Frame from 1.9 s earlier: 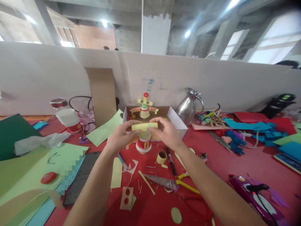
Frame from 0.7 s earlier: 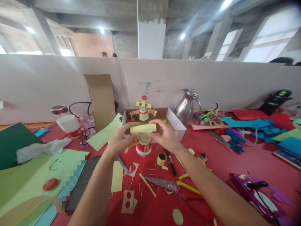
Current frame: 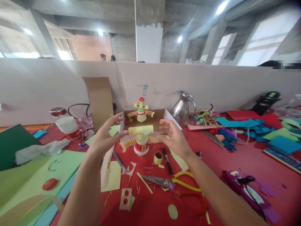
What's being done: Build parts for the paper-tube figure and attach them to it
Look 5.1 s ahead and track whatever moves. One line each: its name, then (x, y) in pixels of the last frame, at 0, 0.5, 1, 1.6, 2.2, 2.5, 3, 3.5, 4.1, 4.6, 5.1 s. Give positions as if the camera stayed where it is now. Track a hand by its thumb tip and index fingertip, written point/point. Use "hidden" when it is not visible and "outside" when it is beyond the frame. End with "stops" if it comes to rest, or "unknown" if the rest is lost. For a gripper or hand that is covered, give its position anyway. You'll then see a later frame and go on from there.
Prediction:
black and silver pen: (167, 161) (167, 161) (167, 161) (169, 164) (199, 147) (184, 139) (173, 142) (167, 144) stops
left hand: (128, 131)/(123, 115) (105, 153)/(99, 148) (113, 160)/(113, 160) (109, 163)/(108, 160) (136, 138)/(133, 121) (145, 135)/(144, 123) (144, 133)/(145, 125) stops
right hand: (157, 136)/(161, 122) (184, 195)/(183, 202) (204, 183)/(198, 186) (170, 156)/(169, 161) (184, 144)/(182, 142) (169, 131)/(168, 131) (152, 133)/(154, 133) (150, 136)/(152, 135) stops

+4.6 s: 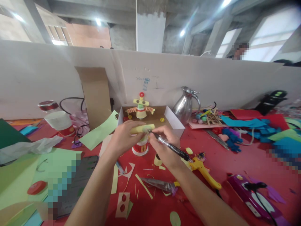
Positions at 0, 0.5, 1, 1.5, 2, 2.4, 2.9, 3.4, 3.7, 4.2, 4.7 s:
black and silver pen: (172, 146) (172, 147) (172, 147) (172, 147) (172, 147) (172, 147) (170, 146) (175, 146) (182, 142) (183, 143) (207, 150)
left hand: (143, 132)/(145, 124) (143, 132)/(145, 124) (143, 132)/(145, 124) (144, 132)/(145, 124) (143, 132)/(145, 124) (143, 132)/(145, 124) (144, 132)/(145, 124) (143, 132)/(144, 123) (140, 133)/(143, 121) (139, 135)/(142, 118) (111, 124)/(103, 101)
right hand: (152, 135)/(153, 134) (151, 135)/(153, 135) (151, 135)/(152, 135) (152, 135)/(153, 135) (152, 135)/(153, 134) (152, 135)/(153, 135) (152, 135)/(153, 134) (155, 133)/(156, 134) (159, 130)/(160, 131) (161, 131)/(161, 132) (174, 127)/(174, 127)

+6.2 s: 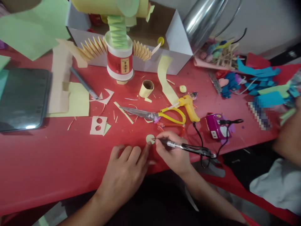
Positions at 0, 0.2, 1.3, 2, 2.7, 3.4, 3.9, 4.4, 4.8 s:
black and silver pen: (184, 147) (184, 147) (184, 149) (183, 149) (183, 148) (197, 144) (193, 143) (190, 143) (191, 143)
left hand: (148, 159)/(150, 142) (148, 159)/(150, 142) (148, 158)/(149, 141) (148, 158)/(149, 141) (148, 158)/(149, 142) (137, 156)/(134, 166) (136, 155)/(135, 163) stops
right hand: (156, 141)/(157, 141) (156, 141)/(156, 141) (156, 141)/(156, 141) (156, 141)/(156, 141) (155, 141)/(156, 141) (172, 135)/(168, 136) (171, 136)/(166, 138) (169, 138)/(163, 138) (170, 139)/(164, 138)

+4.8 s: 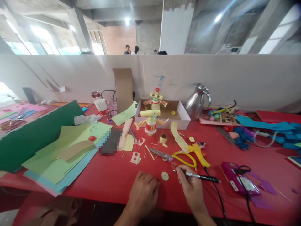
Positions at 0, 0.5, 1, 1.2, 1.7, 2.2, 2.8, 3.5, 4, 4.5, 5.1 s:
black and silver pen: (197, 176) (196, 176) (198, 176) (199, 174) (199, 172) (200, 174) (197, 168) (197, 174) (193, 179) (197, 178) (201, 181)
left hand: (156, 181)/(156, 189) (156, 183)/(156, 190) (155, 181)/(156, 189) (156, 181)/(156, 189) (157, 180)/(155, 190) (153, 135)/(147, 128) (154, 130)/(149, 124) (149, 174)/(153, 170) (149, 175)/(154, 174) (147, 152)/(151, 137) (155, 169)/(160, 167)

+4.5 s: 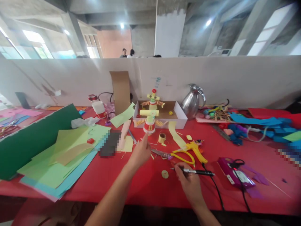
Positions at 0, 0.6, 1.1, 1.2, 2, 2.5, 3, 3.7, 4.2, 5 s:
black and silver pen: (194, 171) (196, 173) (175, 151) (173, 147) (173, 142) stops
small light green paper circle: (165, 174) (165, 174) (165, 174) (165, 174) (166, 172) (163, 175) (161, 172) (156, 169) stops
left hand: (146, 152)/(150, 138) (154, 169)/(160, 167) (155, 169)/(160, 168) (155, 169)/(160, 168) (159, 172)/(162, 169) (154, 173)/(159, 174) (155, 171)/(158, 171) (151, 169)/(152, 171) stops
right hand: (176, 166)/(175, 170) (179, 165)/(177, 166) (179, 143)/(173, 142) (178, 140)/(173, 139) (172, 172)/(168, 173) (171, 174)/(167, 175) (167, 173)/(164, 174) (165, 150)/(164, 146) (158, 142)/(159, 136) (161, 170)/(159, 168)

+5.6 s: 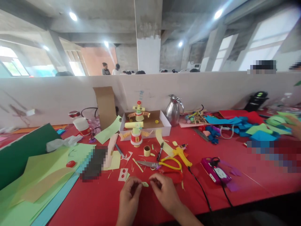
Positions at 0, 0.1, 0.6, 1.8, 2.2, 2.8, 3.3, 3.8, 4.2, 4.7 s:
right hand: (153, 178)/(150, 180) (157, 164)/(154, 165) (155, 130)/(151, 123) (152, 154)/(152, 146) (150, 154)/(149, 146) (149, 154)/(148, 146) (151, 152)/(150, 146) (148, 167)/(146, 169) (155, 186)/(151, 187) (156, 190)/(150, 188)

